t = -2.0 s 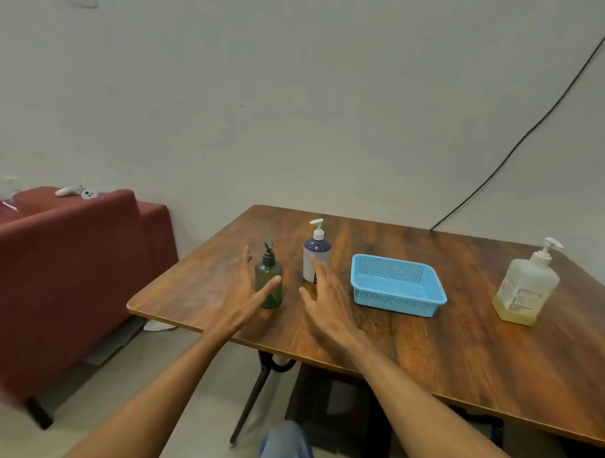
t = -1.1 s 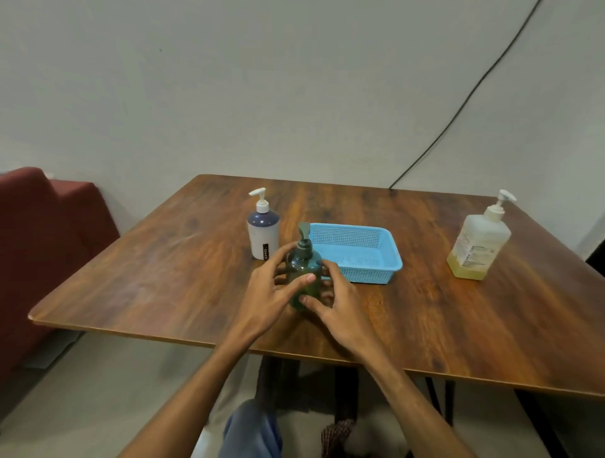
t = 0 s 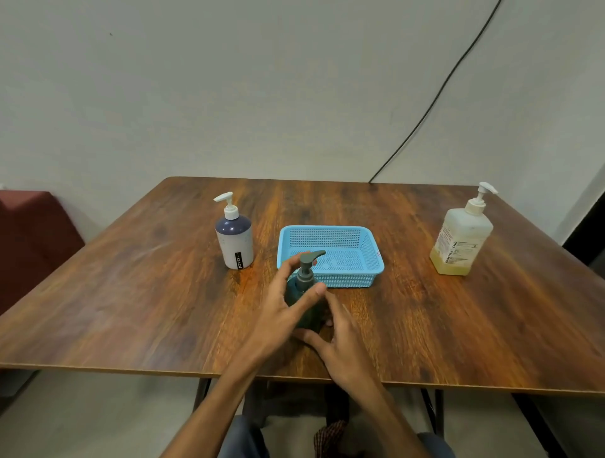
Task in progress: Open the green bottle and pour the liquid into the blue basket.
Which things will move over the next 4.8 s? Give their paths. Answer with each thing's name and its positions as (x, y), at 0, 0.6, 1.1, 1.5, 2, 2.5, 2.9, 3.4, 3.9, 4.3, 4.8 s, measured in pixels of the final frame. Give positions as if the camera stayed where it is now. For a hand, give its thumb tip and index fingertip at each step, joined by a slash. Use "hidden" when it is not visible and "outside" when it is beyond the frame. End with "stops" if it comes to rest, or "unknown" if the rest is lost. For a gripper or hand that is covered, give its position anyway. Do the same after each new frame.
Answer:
gray-green pump with yellow tube: (306, 268) (306, 268) (307, 266) (286, 239) (217, 244) (221, 316) (226, 314) (221, 312) stops
left hand: (320, 285)/(313, 258) (303, 281)/(307, 261) (309, 278)/(304, 260) (301, 243)/(286, 231) (233, 250)/(215, 232) (234, 316)/(224, 307) (237, 320)/(225, 305) (236, 318)/(217, 306) (253, 293)/(227, 277) (374, 258)/(361, 236) (424, 247)/(415, 228)
right hand: (296, 328)/(314, 283) (295, 328)/(315, 287) (294, 328)/(316, 285) (295, 328)/(314, 287) (295, 329)/(315, 288) (296, 330)/(317, 289) (296, 329)/(317, 288) (295, 331)/(318, 288) (335, 315)/(352, 279) (417, 266)/(433, 247) (437, 239)/(487, 223)

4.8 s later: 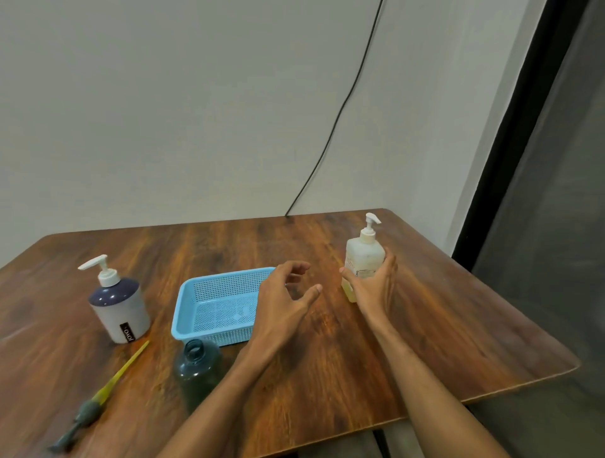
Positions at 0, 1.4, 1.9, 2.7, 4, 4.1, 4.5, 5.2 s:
white square bottle of yellow liquid: (363, 265) (312, 349) (312, 350) (315, 346) stops
white pump with white tube: (369, 228) (312, 299) (310, 300) (310, 300) (309, 301) (309, 301) (311, 299) (317, 290)
left hand: (321, 286)/(311, 267) (316, 366)/(275, 314) (327, 359)/(295, 316) stops
right hand: (340, 271)/(379, 250) (310, 369)/(328, 315) (298, 310)/(314, 296) (313, 308)/(313, 287) (309, 309)/(305, 288) (306, 310)/(309, 285) (311, 309)/(311, 286) (321, 298)/(319, 274)

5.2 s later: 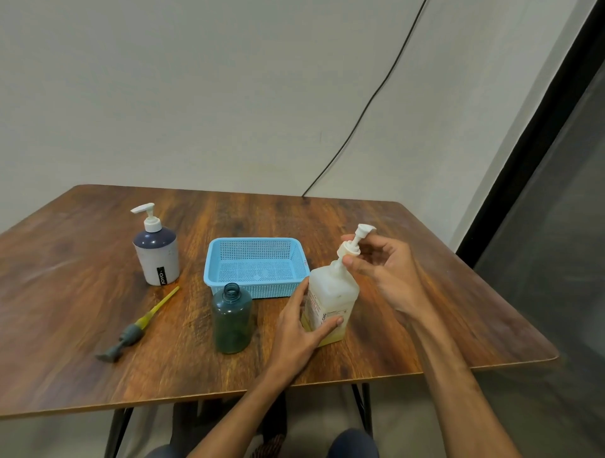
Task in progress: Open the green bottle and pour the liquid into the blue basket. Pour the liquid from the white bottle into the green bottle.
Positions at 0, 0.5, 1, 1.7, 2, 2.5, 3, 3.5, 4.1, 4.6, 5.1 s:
white square bottle of yellow liquid: (331, 304) (331, 304) (331, 303) (330, 303) (331, 303) (330, 303) (331, 303) (295, 294) (283, 294) (279, 287) (280, 284)
white pump with white tube: (352, 246) (390, 206) (387, 221) (365, 296) (360, 311) (356, 331) (356, 331) (356, 331) hidden hidden hidden
left hand: (343, 316)/(313, 277) (342, 317)/(312, 275) (340, 318)/(312, 276) (343, 317)/(310, 277) (342, 318)/(311, 275) (340, 323)/(305, 274) (245, 318)/(206, 295) (254, 321)/(223, 282) stops
right hand: (346, 260)/(346, 241) (381, 217)/(389, 192) (375, 233)/(387, 213) (348, 298)/(370, 279) (343, 314)/(369, 286) (336, 326)/(361, 276) (306, 314)/(338, 281) (273, 318)/(298, 277) (283, 316)/(290, 270) (286, 313)/(288, 270) (293, 312)/(289, 264)

